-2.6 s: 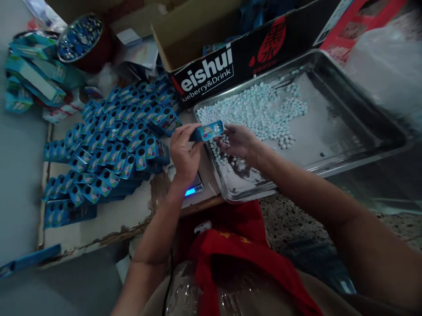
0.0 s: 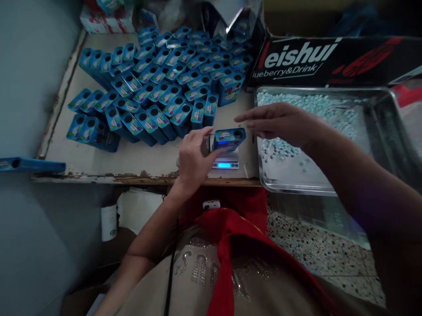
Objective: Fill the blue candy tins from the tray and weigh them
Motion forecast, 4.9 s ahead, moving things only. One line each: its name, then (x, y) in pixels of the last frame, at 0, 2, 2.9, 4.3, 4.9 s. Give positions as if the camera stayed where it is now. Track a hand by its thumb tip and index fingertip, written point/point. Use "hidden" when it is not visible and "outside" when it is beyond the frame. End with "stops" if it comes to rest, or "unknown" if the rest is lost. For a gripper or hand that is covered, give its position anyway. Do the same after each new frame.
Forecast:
blue candy tin: (229, 139) (41, 153) stops
blue candy tin: (210, 110) (210, 110) (226, 138) (235, 134) (233, 138)
right hand: (244, 125)/(239, 122) (268, 154)/(270, 129) (297, 122)/(303, 126) (335, 106)/(328, 124) (267, 123)/(261, 118)

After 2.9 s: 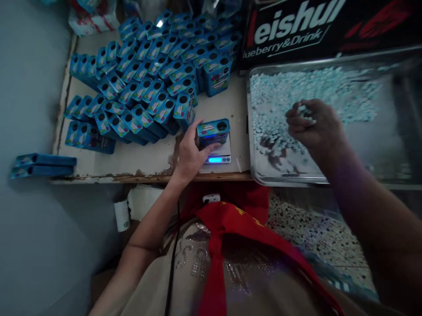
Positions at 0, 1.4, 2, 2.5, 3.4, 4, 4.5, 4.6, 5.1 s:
blue candy tin: (214, 133) (219, 128) (214, 133) (214, 133) (233, 126) (245, 97) (215, 135) (211, 135) (217, 139)
left hand: (218, 141)/(203, 123) (226, 136)/(211, 119) (195, 142)/(184, 128) (190, 145)/(180, 139) (230, 133)/(231, 121) (246, 108)/(230, 95) (218, 144)/(207, 130) (216, 147)/(206, 128) (226, 147)/(225, 125)
right hand: (293, 106)/(300, 112) (335, 84)/(329, 106) (258, 111)/(252, 106) (263, 135)/(260, 131) (260, 112)/(260, 119) (271, 110)/(270, 105) (227, 115)/(231, 121) (215, 130)/(217, 131) (261, 100)/(264, 106)

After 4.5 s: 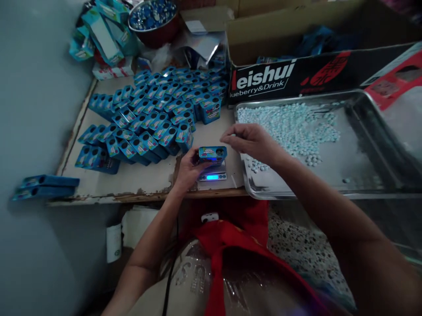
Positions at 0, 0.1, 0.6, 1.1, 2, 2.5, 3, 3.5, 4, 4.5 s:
blue candy tin: (212, 155) (208, 156) (214, 159) (23, 143) (55, 163) (70, 172) stops
blue candy tin: (184, 137) (184, 137) (184, 137) (184, 137) (205, 144) (214, 153) stops
left hand: (215, 164)/(205, 151) (214, 166)/(204, 150) (222, 166)/(220, 147) (45, 145)/(22, 132) unknown
right hand: (221, 140)/(224, 144) (212, 151)/(214, 153) (247, 128)/(250, 133) (200, 143)/(197, 128) (209, 149)/(212, 147) (274, 144)/(281, 134) (281, 144)/(290, 140) (287, 141)/(290, 140) (247, 145)/(249, 141) (223, 151)/(216, 153)

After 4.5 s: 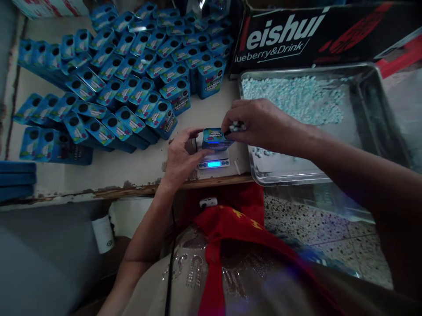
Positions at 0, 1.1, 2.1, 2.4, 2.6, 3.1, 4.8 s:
left hand: (216, 149)/(203, 130) (193, 146)/(184, 134) (192, 151)/(184, 141) (193, 152)/(185, 142) (184, 152)/(176, 143) (178, 154)/(169, 145) (220, 152)/(206, 120)
right hand: (230, 133)/(221, 136) (227, 130)/(216, 135) (269, 144)/(272, 143) (252, 131)/(252, 129) (230, 133)/(228, 131) (231, 129)/(224, 132) (224, 134)/(218, 137)

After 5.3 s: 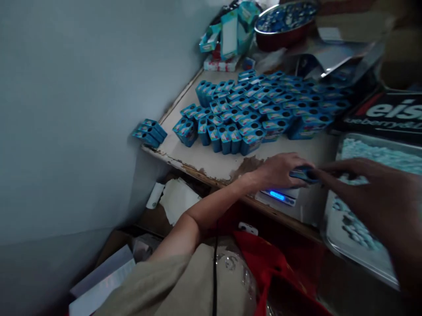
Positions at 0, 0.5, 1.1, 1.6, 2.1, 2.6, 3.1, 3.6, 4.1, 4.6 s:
blue candy tin: (303, 175) (166, 97) (165, 130) (164, 125) (162, 120) stops
blue candy tin: (189, 133) (189, 133) (189, 133) (238, 147) (297, 162) stops
left hand: (303, 179)/(313, 175) (171, 103)/(162, 90) (164, 130)/(164, 120) unknown

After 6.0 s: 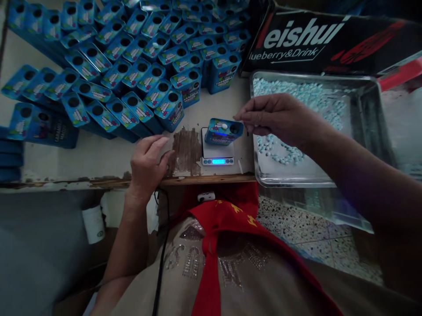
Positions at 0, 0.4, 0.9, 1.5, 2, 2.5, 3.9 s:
blue candy tin: (224, 132) (224, 132) (228, 133) (225, 133) (218, 129) outside hidden
left hand: (171, 150)/(170, 139) (215, 125)/(207, 122) (226, 128)/(224, 127) (204, 122)/(200, 120) (216, 133)/(220, 117) outside unknown
right hand: (233, 120)/(235, 124) (231, 124)/(237, 125) (235, 118)/(243, 122) (229, 122)/(234, 127) (255, 106)/(257, 107) (196, 101)/(195, 98) (286, 121)/(280, 124)

